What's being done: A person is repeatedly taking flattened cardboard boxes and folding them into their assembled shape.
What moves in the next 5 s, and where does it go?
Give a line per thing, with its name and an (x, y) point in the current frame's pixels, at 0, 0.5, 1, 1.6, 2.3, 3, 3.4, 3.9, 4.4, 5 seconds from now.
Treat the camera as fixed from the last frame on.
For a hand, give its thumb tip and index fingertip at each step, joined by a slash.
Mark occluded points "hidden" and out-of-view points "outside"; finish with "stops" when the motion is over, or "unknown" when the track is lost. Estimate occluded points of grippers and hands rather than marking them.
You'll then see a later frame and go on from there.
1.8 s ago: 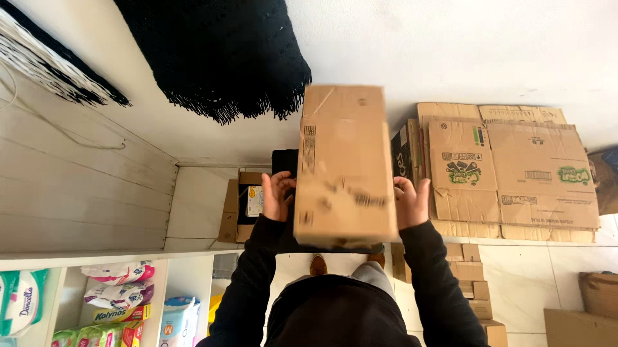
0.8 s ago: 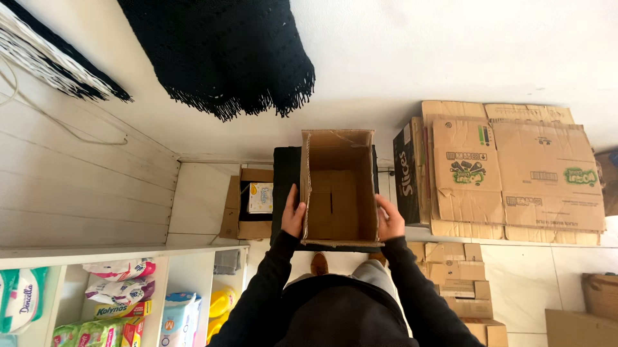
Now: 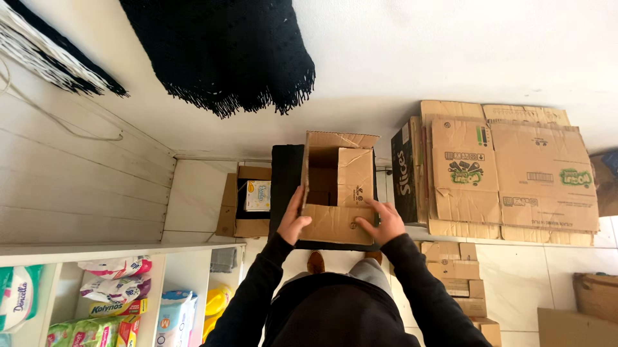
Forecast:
left hand: (311, 218)/(304, 183) (334, 226)/(327, 191) (334, 227)/(326, 195) (350, 210)/(334, 198) (338, 167)/(345, 129) (325, 176)/(332, 167) (337, 184)/(340, 166) (342, 183)/(345, 166) (343, 184)/(346, 171) (342, 216)/(313, 175)
right hand: (357, 221)/(365, 207) (347, 201)/(359, 181) (334, 175)/(354, 146) (346, 170)/(362, 154) (339, 170)/(356, 153) (345, 170)/(364, 155) (349, 170)/(367, 153) (349, 169)/(365, 153) (355, 171)/(367, 150) (337, 173)/(355, 147)

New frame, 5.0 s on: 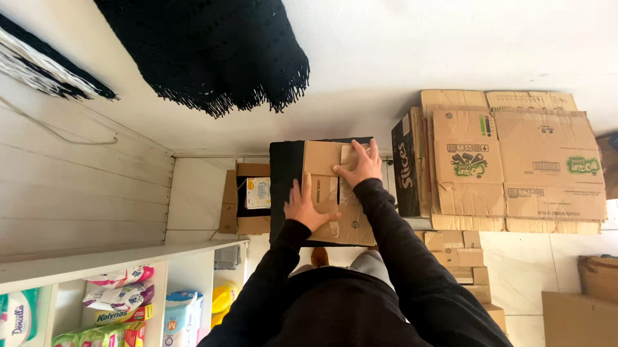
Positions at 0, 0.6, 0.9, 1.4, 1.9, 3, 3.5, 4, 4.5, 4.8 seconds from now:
small brown cardboard box: (339, 193) (341, 195) (343, 196) (339, 198) (341, 202) outside outside outside (540, 316) (532, 309)
left hand: (341, 215)/(310, 173) (337, 225)/(306, 174) (339, 231)/(312, 179) (340, 230)/(310, 180) (329, 216)/(303, 189) outside/(425, 312) outside outside/(525, 331) (490, 292)/(506, 276) (487, 288)/(501, 273)
right hand: (334, 170)/(353, 142) (359, 189)/(378, 173) (365, 185)/(378, 173) (350, 189)/(373, 170) (355, 207)/(370, 192) outside outside outside (505, 319)/(513, 330) (499, 314)/(504, 323)

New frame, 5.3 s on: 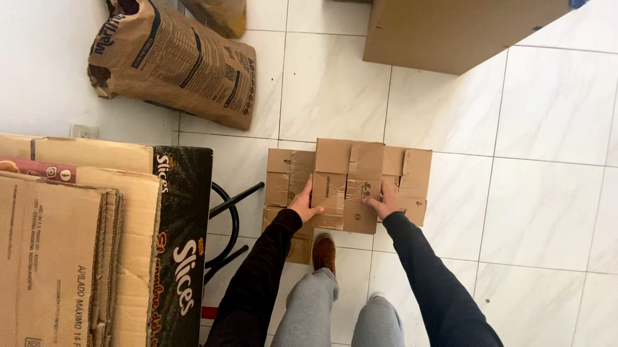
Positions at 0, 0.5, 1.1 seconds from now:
small brown cardboard box: (348, 185) (348, 184) (347, 201)
left hand: (326, 207)/(313, 173) (323, 206)/(309, 179) (344, 322)/(329, 291)
right hand: (361, 198)/(377, 173) (363, 205)/(379, 181) (385, 319)/(392, 286)

